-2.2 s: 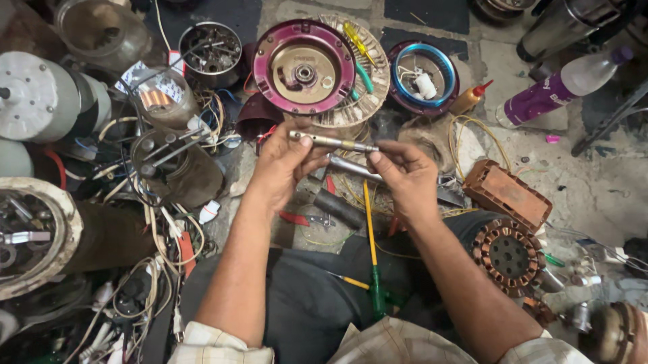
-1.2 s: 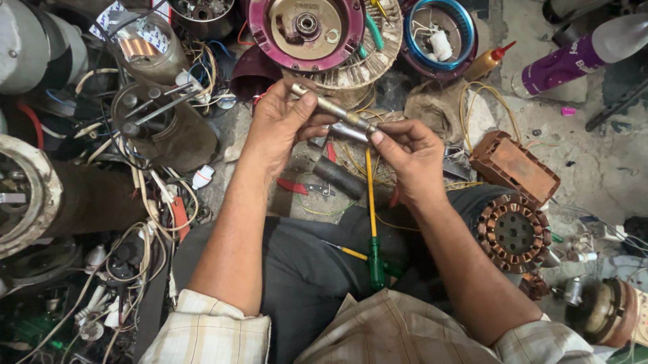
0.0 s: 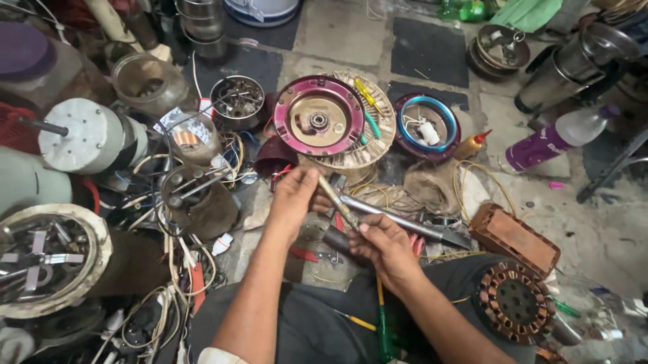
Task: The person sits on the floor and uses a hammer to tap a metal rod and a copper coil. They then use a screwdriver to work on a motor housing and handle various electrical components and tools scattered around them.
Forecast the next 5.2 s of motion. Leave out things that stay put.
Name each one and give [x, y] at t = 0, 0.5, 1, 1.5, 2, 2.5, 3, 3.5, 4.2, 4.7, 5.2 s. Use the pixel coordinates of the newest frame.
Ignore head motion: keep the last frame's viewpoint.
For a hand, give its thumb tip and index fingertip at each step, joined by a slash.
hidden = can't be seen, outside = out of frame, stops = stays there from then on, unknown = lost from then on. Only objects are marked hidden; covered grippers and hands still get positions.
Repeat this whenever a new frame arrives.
steel fan shaft: [338, 202] [344, 209] [326, 209] [306, 202] [377, 135] [381, 152] [409, 174] [342, 179] [368, 157] [356, 191] [378, 181]
maroon fan motor cover with bearing: [319, 116] [319, 116] [319, 116] [319, 116] [316, 109] [318, 132] [324, 153] [330, 160] [329, 161] [333, 158] [323, 160]
small metal washer: [338, 128] [338, 128] [338, 128] [338, 128] [338, 128] [343, 138] [351, 158] hidden hidden [355, 167] [330, 160]
left hand: [313, 171]/[323, 176] [328, 184]/[337, 189] [308, 175]/[320, 185] [295, 169]/[310, 173] [268, 164]/[276, 165] [255, 158]/[283, 150] [288, 167]/[298, 154] [302, 174]/[315, 166] [298, 171]/[313, 164] [301, 172]/[313, 164] [295, 174]/[304, 171]
right hand: [365, 227]/[363, 224] [362, 232]/[357, 230] [353, 226]/[347, 225] [306, 223]/[307, 201] [351, 137]/[353, 147] [357, 160]/[362, 160] [392, 174]/[390, 179] [352, 186]/[334, 160] [363, 173]/[349, 158] [350, 203]/[344, 183] [360, 186]/[358, 180]

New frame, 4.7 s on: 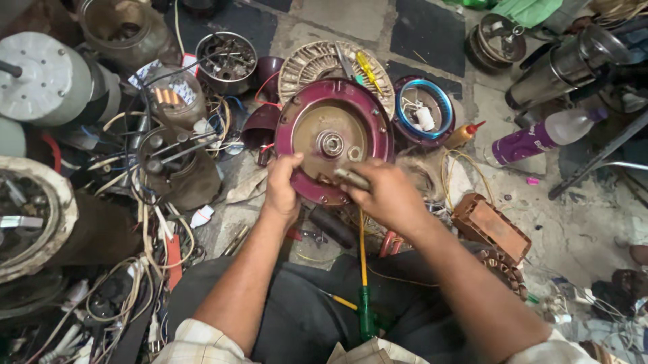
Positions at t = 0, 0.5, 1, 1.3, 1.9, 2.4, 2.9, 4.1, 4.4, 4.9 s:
steel fan shaft: [354, 179] [377, 170] [365, 213] [316, 170] [138, 108] [385, 104] [431, 167] [434, 173] [391, 164] [374, 155]
maroon fan motor cover with bearing: [333, 142] [320, 144] [278, 129] [284, 134] [286, 135] [306, 140] [335, 146] [360, 148] [350, 145] [354, 147]
small metal washer: [354, 154] [330, 143] [308, 133] [317, 138] [332, 141] [344, 143] [358, 160] [371, 169] [364, 161] hidden
left hand: [295, 155]/[308, 147] [288, 156]/[297, 154] [253, 150]/[258, 141] [264, 151]/[272, 154] [257, 146]/[271, 140] [273, 150]/[283, 143] [287, 157]/[296, 156] [331, 174]/[333, 157] [329, 177]/[326, 157] [331, 181]/[329, 161]
right hand: [347, 191]/[342, 169] [358, 174]/[356, 167] [349, 227]/[353, 224] [281, 183]/[285, 177] [125, 129]/[148, 132] [348, 111]/[344, 104] [404, 160]/[408, 150] [413, 167]/[409, 177] [380, 172]/[389, 154] [371, 166]/[382, 153]

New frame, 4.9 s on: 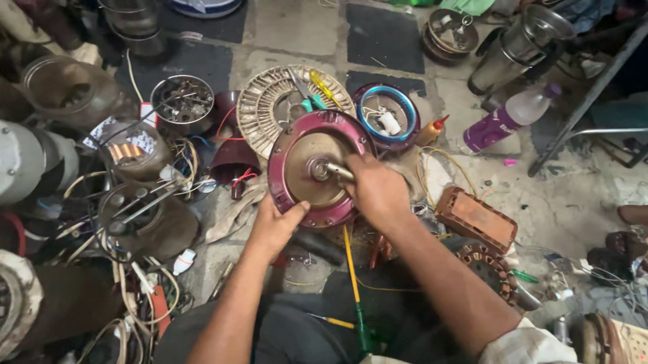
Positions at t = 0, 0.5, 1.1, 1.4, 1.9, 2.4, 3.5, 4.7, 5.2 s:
steel fan shaft: [342, 172] [418, 94] [407, 87] [390, 93] [403, 68] [377, 94] [399, 78] [402, 69] [390, 162]
maroon fan motor cover with bearing: [320, 169] [283, 148] [289, 144] [289, 145] [288, 147] [292, 147] [292, 146] [291, 148] [304, 143]
white capacitor with wires: [389, 123] [389, 123] [389, 123] [384, 110] [388, 86] stops
left hand: [306, 203]/[301, 183] [279, 183]/[268, 165] [280, 175]/[273, 161] [280, 175]/[274, 159] [279, 176]/[274, 163] [282, 178]/[278, 165] [281, 177]/[277, 164] [279, 177]/[276, 164] [286, 180]/[279, 160]
right hand: [341, 183]/[349, 168] [402, 106]/[414, 102] [410, 99]/[407, 90] [384, 108]/[394, 93] [395, 71]/[408, 70] [378, 105]/[381, 92] [387, 78]/[392, 77] [408, 55]/[411, 61] [396, 123]/[384, 130]

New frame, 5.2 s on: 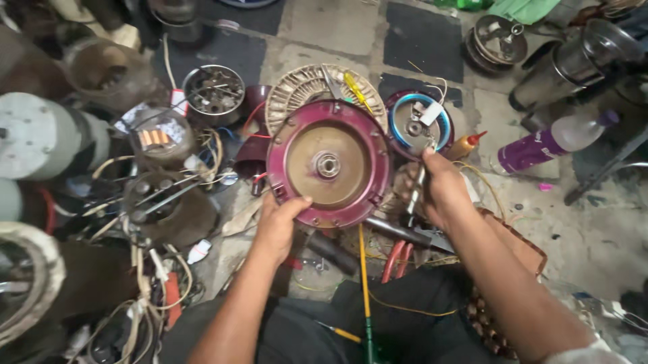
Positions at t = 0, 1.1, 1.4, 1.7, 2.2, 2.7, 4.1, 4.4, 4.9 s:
steel fan shaft: [417, 190] [428, 204] [436, 104] [433, 100] [427, 92] [459, 132] [419, 131] [457, 87] [433, 97]
maroon fan motor cover with bearing: [328, 164] [324, 176] [315, 170] [322, 170] [321, 171] [381, 178] [410, 120] stops
white capacitor with wires: [431, 113] [431, 113] [420, 104] [421, 96] [414, 119] [414, 119] hidden hidden hidden
left hand: [306, 201]/[301, 179] [294, 203]/[297, 185] [288, 196]/[293, 183] [294, 192]/[300, 178] [293, 192]/[298, 179] [315, 191]/[319, 181] [313, 204]/[314, 187] stops
right hand: [428, 150]/[414, 157] [413, 175]/[408, 180] [412, 112]/[434, 100] [410, 98]/[436, 86] [414, 106]/[417, 99] [425, 152]/[426, 146] [412, 138]/[423, 113] [465, 72]/[459, 89] [436, 82]/[440, 92]

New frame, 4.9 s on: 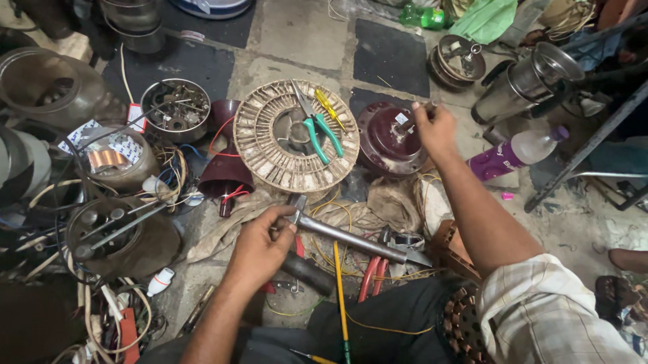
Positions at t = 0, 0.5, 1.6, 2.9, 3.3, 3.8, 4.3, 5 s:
steel fan shaft: [415, 119] [434, 105] [404, 116] [432, 163] [432, 163] [432, 126] [435, 134] hidden
maroon fan motor cover with bearing: [392, 136] [392, 136] [392, 136] [392, 136] [392, 136] [392, 136] [391, 139] [412, 121]
left hand: [294, 229]/[296, 212] [293, 231]/[294, 213] [293, 233]/[295, 214] [280, 234]/[279, 218] [280, 251]/[276, 233] [300, 262]/[301, 246] [302, 255]/[304, 240] [301, 248]/[300, 233]
right hand: [417, 104]/[421, 113] [432, 87]/[426, 103] [407, 122]/[406, 108] [520, 184]/[528, 167] [495, 264]/[498, 243] [412, 116]/[418, 116] [401, 139]/[417, 122] [400, 163]/[430, 116]

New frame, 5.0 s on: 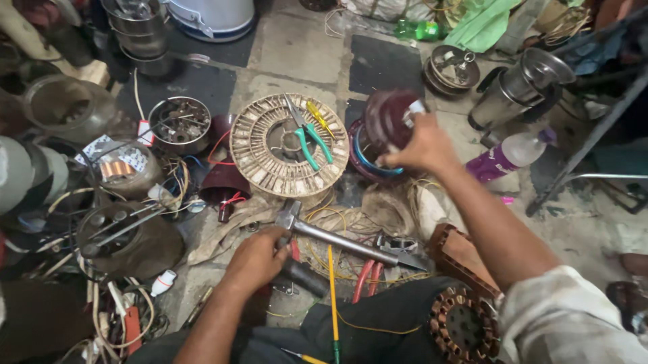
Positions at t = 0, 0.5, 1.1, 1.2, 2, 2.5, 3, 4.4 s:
maroon fan motor cover with bearing: [394, 120] [295, 222] [286, 204] [290, 209] [293, 209] [300, 210] [314, 233] [380, 139]
left hand: [287, 249]/[287, 234] [265, 211]/[278, 207] [249, 196]/[254, 193] [253, 196]/[258, 194] [253, 199]/[257, 200] [262, 201]/[263, 196] [275, 205]/[278, 197] [289, 219]/[282, 203]
right hand: [383, 162]/[412, 115] [339, 239]/[310, 217] [377, 119]/[397, 110] [380, 119]/[389, 121] [383, 145]/[380, 136] [345, 195]/[332, 175] [360, 197]/[321, 214] [372, 156]/[390, 131]

